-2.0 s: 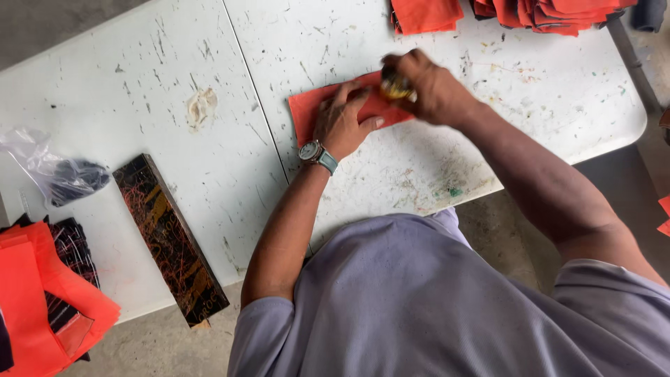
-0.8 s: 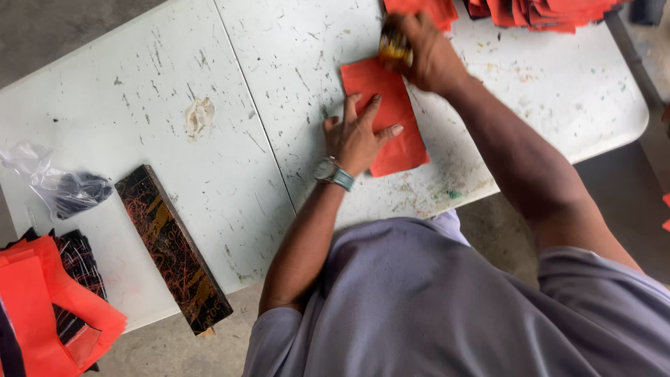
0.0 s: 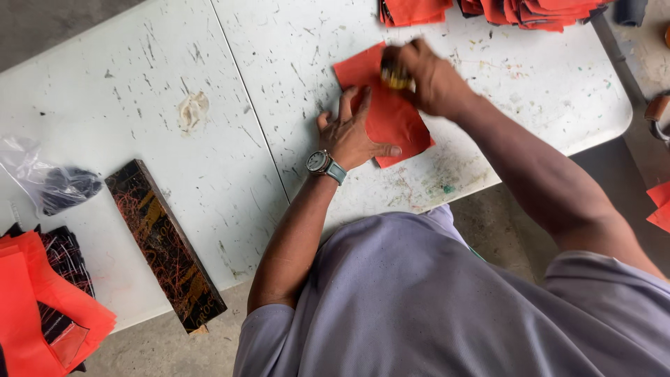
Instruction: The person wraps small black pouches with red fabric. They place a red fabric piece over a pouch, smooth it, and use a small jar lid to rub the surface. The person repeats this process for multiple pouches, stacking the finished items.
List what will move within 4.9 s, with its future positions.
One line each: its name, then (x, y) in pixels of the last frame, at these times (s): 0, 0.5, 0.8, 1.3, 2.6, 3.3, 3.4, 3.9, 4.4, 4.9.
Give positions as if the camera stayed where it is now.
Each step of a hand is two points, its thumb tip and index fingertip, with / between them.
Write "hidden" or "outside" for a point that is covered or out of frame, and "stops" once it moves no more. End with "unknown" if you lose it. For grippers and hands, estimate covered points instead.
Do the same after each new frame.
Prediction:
black pouch panel with red fabric backing: (383, 105) (386, 104) (382, 93) (381, 95) (383, 119) (362, 96) (362, 96) (330, 70) outside outside
small amber jar with worn lid: (397, 73) (408, 90) (416, 77) (427, 107) (543, 64) (556, 73) stops
left hand: (400, 151)/(366, 86) (404, 150)/(366, 86) (407, 145)/(365, 86) (408, 140)/(376, 86) (388, 157)/(383, 132) (342, 68)/(342, 63) (339, 70)/(340, 66) (315, 99)/(323, 80) (320, 149)/(317, 141) (418, 73)/(411, 8)
right hand: (397, 87)/(393, 43) (402, 98)/(399, 54) (411, 110)/(407, 73) (422, 126)/(421, 86) (511, 86)/(598, 14) (544, 93)/(656, 35) (555, 92)/(626, 55) (375, 98)/(391, 37) (442, 43)/(459, 0) (602, 82)/(663, 53)

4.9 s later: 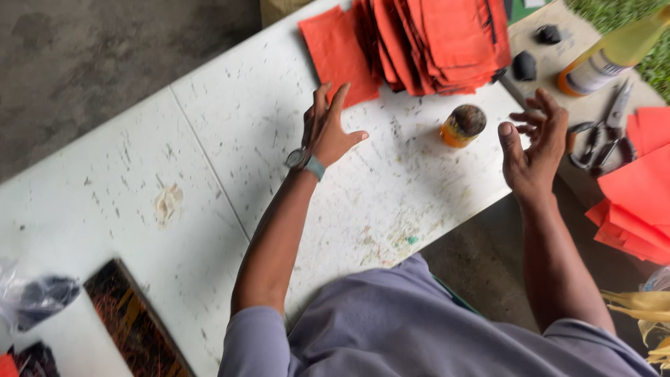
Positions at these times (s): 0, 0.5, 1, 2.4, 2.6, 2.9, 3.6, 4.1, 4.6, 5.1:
small amber jar with worn lid: (462, 126) (462, 126) (462, 126) (301, 163) (288, 159) (261, 162) stops
long dark scratched block: (141, 335) (141, 335) (141, 335) (141, 335) (134, 341) (188, 312) (368, 176) (390, 159) stops
small stack of red-covered pouches: (337, 54) (338, 40) hidden hidden hidden hidden hidden hidden hidden hidden
bunch of red fabric pieces with black strips: outside outside outside outside outside outside outside outside outside (40, 372)
left hand: (360, 136)/(342, 89) (340, 85)/(344, 66) (392, 8)/outside (174, 301)/(131, 310) (151, 334)/(86, 347) (211, 349)/(173, 321) (257, 256)/(222, 234) outside outside outside
right hand: (501, 127)/(540, 100) (549, 120)/(560, 108) (518, 133)/(526, 122) (306, 184)/(307, 139) (289, 182)/(290, 135) (301, 166)/(306, 113) (387, 205)/(371, 166) (387, 184)/(377, 152) (387, 178)/(379, 152) (376, 189)/(363, 161)

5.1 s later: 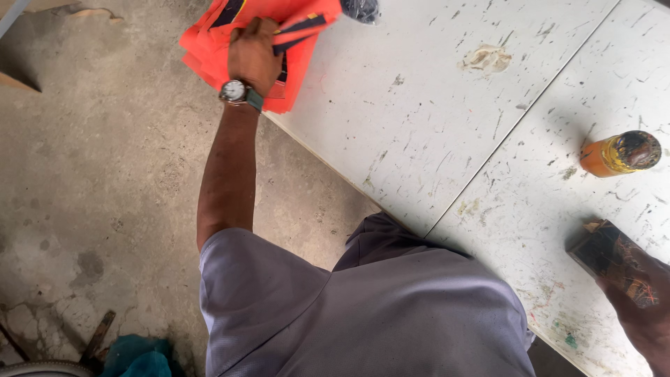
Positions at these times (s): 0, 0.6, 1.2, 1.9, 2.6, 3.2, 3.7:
long dark scratched block: (633, 281) (633, 281) (633, 281) (633, 281) (633, 281) (633, 281) outside
bunch of red fabric pieces with black strips: (300, 26) (274, 14) (286, 11) (316, 27) (569, 201) outside outside
left hand: (280, 48)/(274, 15) (273, 40)/(232, 1) (281, 43)/(231, 0) (275, 45)/(270, 36) (496, 180)/(549, 153) (663, 293)/(649, 262) outside
right hand: (601, 281)/(636, 259) (600, 279)/(635, 254) (593, 280)/(627, 257) (591, 275)/(627, 254) (521, 219)/(584, 157) (657, 302)/outside outside

